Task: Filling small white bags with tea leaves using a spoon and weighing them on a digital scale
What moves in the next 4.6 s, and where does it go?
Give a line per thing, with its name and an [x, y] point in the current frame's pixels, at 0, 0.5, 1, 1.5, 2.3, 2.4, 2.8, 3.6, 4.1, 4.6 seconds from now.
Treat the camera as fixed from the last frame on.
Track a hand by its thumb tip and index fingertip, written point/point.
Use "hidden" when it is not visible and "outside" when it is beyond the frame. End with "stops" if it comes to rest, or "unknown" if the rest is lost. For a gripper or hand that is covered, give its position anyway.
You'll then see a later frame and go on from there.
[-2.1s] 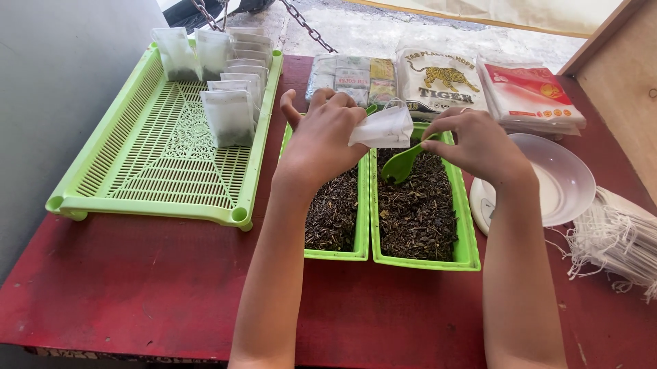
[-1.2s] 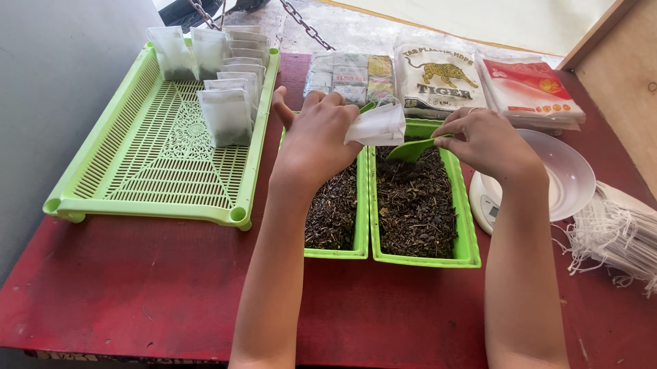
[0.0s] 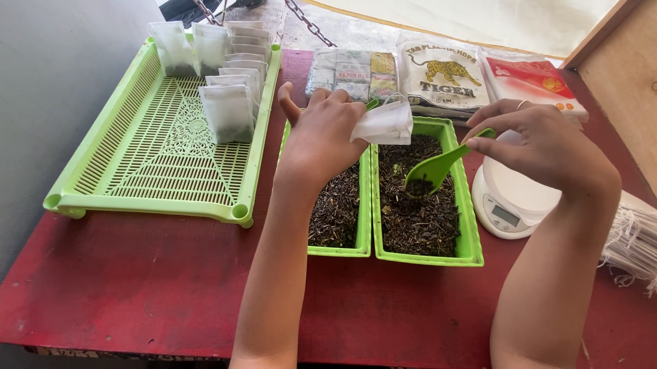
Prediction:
white drawstring tea bag: [385, 124] [387, 127] [388, 128] [388, 130] [387, 131] [388, 131] [388, 132] [380, 143] [396, 152] [398, 153]
green plastic spoon: [442, 163] [427, 174] [423, 148] [423, 169] [422, 145] [423, 148] [432, 154] [466, 134] [470, 116] [467, 115]
left hand: [360, 142]/[361, 129] [365, 145]/[365, 130] [366, 145]/[366, 132] [366, 146]/[365, 136] [363, 145]/[363, 140] [362, 146]/[365, 138] [362, 146]/[362, 141] [366, 155]/[348, 159] [389, 177]/[369, 174] [396, 179]/[368, 180]
right hand: [471, 142]/[467, 149] [444, 155]/[442, 157] [442, 135]/[443, 135] [441, 150]/[440, 152] [437, 135]/[437, 132] [438, 137]/[437, 135] [451, 133]/[451, 138] [513, 99]/[505, 112] [523, 91]/[515, 96] [517, 94]/[513, 90]

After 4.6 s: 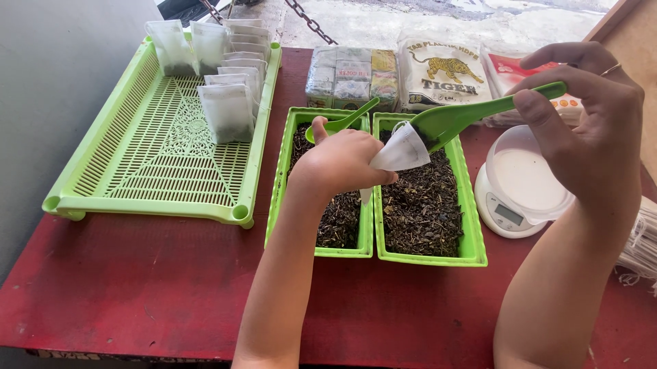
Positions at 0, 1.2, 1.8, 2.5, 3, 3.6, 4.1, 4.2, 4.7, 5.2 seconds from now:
white drawstring tea bag: [399, 152] [394, 148] [379, 134] [389, 132] [409, 126] [417, 124] [427, 120] [429, 119] [432, 120] [433, 116]
green plastic spoon: [470, 113] [463, 103] [444, 148] [432, 159] stops
left hand: [397, 178]/[369, 179] [403, 172]/[371, 176] [374, 157]/[350, 162] [381, 155]/[364, 159] [399, 145]/[382, 153] [419, 181]/[403, 133] [417, 159]/[396, 144] [413, 157]/[397, 143] [403, 144]/[391, 149] [391, 132]/[376, 141]
right hand: [521, 91]/[518, 87] [518, 103]/[519, 86] [461, 126]/[468, 131] [454, 136]/[458, 138] [427, 153]/[435, 146] [443, 116]/[442, 107] [460, 108]/[453, 93] [463, 108]/[455, 95] [463, 112]/[458, 99] [481, 104]/[482, 91]

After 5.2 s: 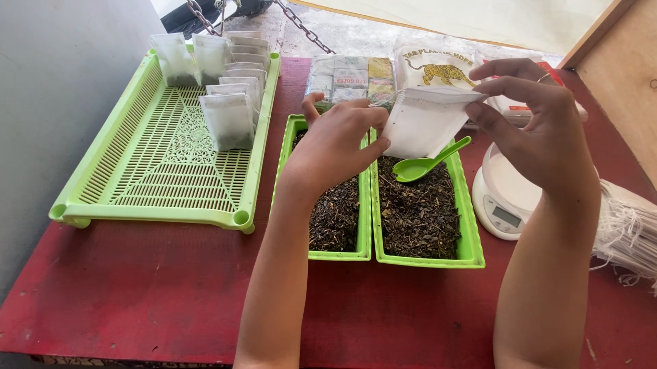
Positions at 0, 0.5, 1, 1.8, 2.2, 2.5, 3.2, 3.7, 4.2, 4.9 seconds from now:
white drawstring tea bag: [426, 121] [425, 123] [428, 111] [430, 100] [435, 106] [432, 115] [416, 133] [415, 138] [414, 144] [417, 152]
left hand: [386, 137]/[372, 146] [404, 162]/[373, 162] [406, 150]/[384, 157] [396, 147]/[382, 154] [399, 150]/[385, 156] [404, 153]/[395, 156] [401, 131]/[402, 126] [402, 117]/[404, 116] [406, 122]/[406, 125] [426, 137]/[396, 127]
right hand: [471, 108]/[472, 96] [467, 111]/[471, 101] [429, 157]/[421, 136] [430, 143]/[424, 139] [428, 147]/[426, 139] [434, 128]/[430, 115] [430, 126]/[426, 108] [429, 128]/[432, 115] [422, 137]/[425, 123] [419, 137]/[434, 134]

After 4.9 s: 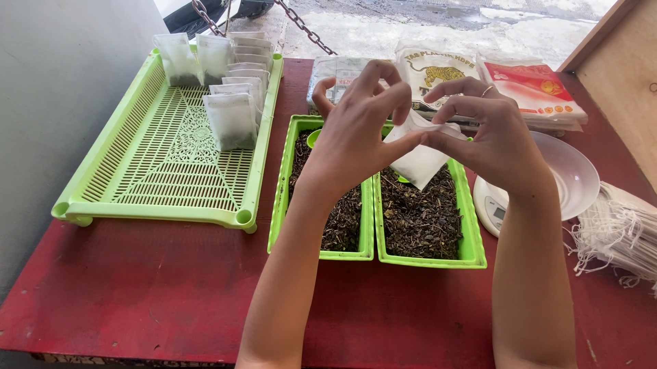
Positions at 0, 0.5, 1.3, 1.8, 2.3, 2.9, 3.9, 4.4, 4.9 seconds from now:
white drawstring tea bag: [421, 152] [421, 154] [412, 149] [412, 149] [418, 153] [413, 155] [414, 155] [426, 134] [427, 135]
left hand: [430, 136]/[400, 126] [422, 130]/[408, 134] [405, 120]/[398, 129] [409, 125]/[401, 133] [426, 130]/[410, 129] [413, 126]/[408, 135] [435, 134]/[418, 127] [446, 170]/[427, 122] [426, 173]/[399, 162]
right hand: [422, 137]/[438, 134] [416, 140]/[429, 135] [443, 137]/[426, 113] [435, 135]/[431, 125] [431, 131]/[436, 129] [433, 133]/[427, 125] [433, 130]/[432, 126] [449, 117]/[455, 105] [453, 118]/[459, 102]

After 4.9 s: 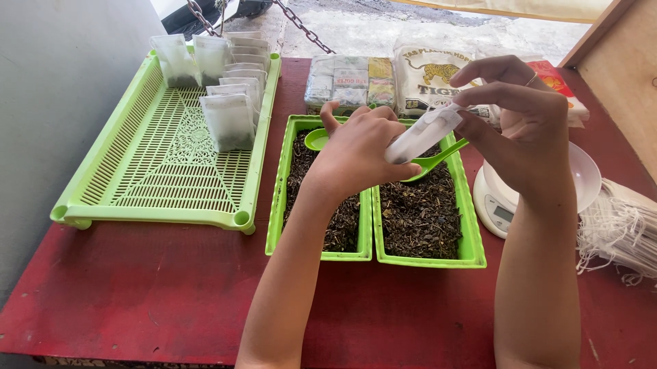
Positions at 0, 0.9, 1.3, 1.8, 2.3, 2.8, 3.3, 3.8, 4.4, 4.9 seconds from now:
white drawstring tea bag: [423, 134] [420, 118] [421, 120] [422, 123] [423, 125] [424, 126] [422, 128] [398, 122] [400, 143] [403, 141]
green plastic spoon: [431, 163] [429, 162] [418, 157] [413, 155] [410, 163] [418, 162] [427, 161] [463, 129] [479, 109] [465, 107]
left hand: [423, 172]/[396, 161] [397, 155]/[376, 150] [394, 156]/[377, 150] [393, 157]/[381, 149] [397, 159]/[381, 150] [397, 159]/[386, 151] [394, 160]/[382, 152] [370, 155]/[357, 146] [369, 176]/[352, 167] [381, 179]/[357, 165]
right hand: [449, 117]/[455, 101] [451, 150]/[473, 158] [459, 148]/[458, 151] [439, 140]/[461, 144] [450, 149]/[429, 137] [454, 141]/[466, 147] [464, 126]/[450, 130] [500, 93]/[491, 102] [537, 73]/[524, 94] [513, 81]/[503, 88]

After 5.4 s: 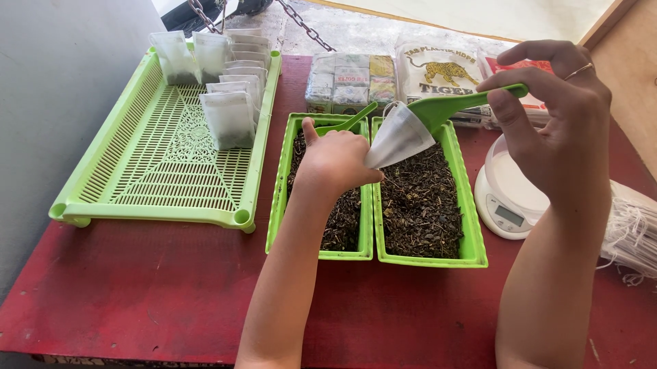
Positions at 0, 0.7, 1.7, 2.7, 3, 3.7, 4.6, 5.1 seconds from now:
green plastic spoon: [454, 104] [451, 95] [430, 162] [419, 153] [429, 157] [443, 152] [474, 119] [466, 110]
left hand: [383, 177]/[354, 170] [377, 170]/[357, 167] [372, 170]/[352, 167] [373, 171]/[353, 168] [373, 172]/[355, 168] [372, 173]/[356, 168] [365, 171]/[351, 168] [377, 178]/[361, 174]
right hand: [495, 87]/[484, 87] [496, 87]/[486, 83] [454, 150]/[452, 147] [439, 149]/[436, 146] [442, 140]/[445, 149] [466, 116]/[465, 124] [537, 72]/[523, 97] [521, 69]/[513, 84]

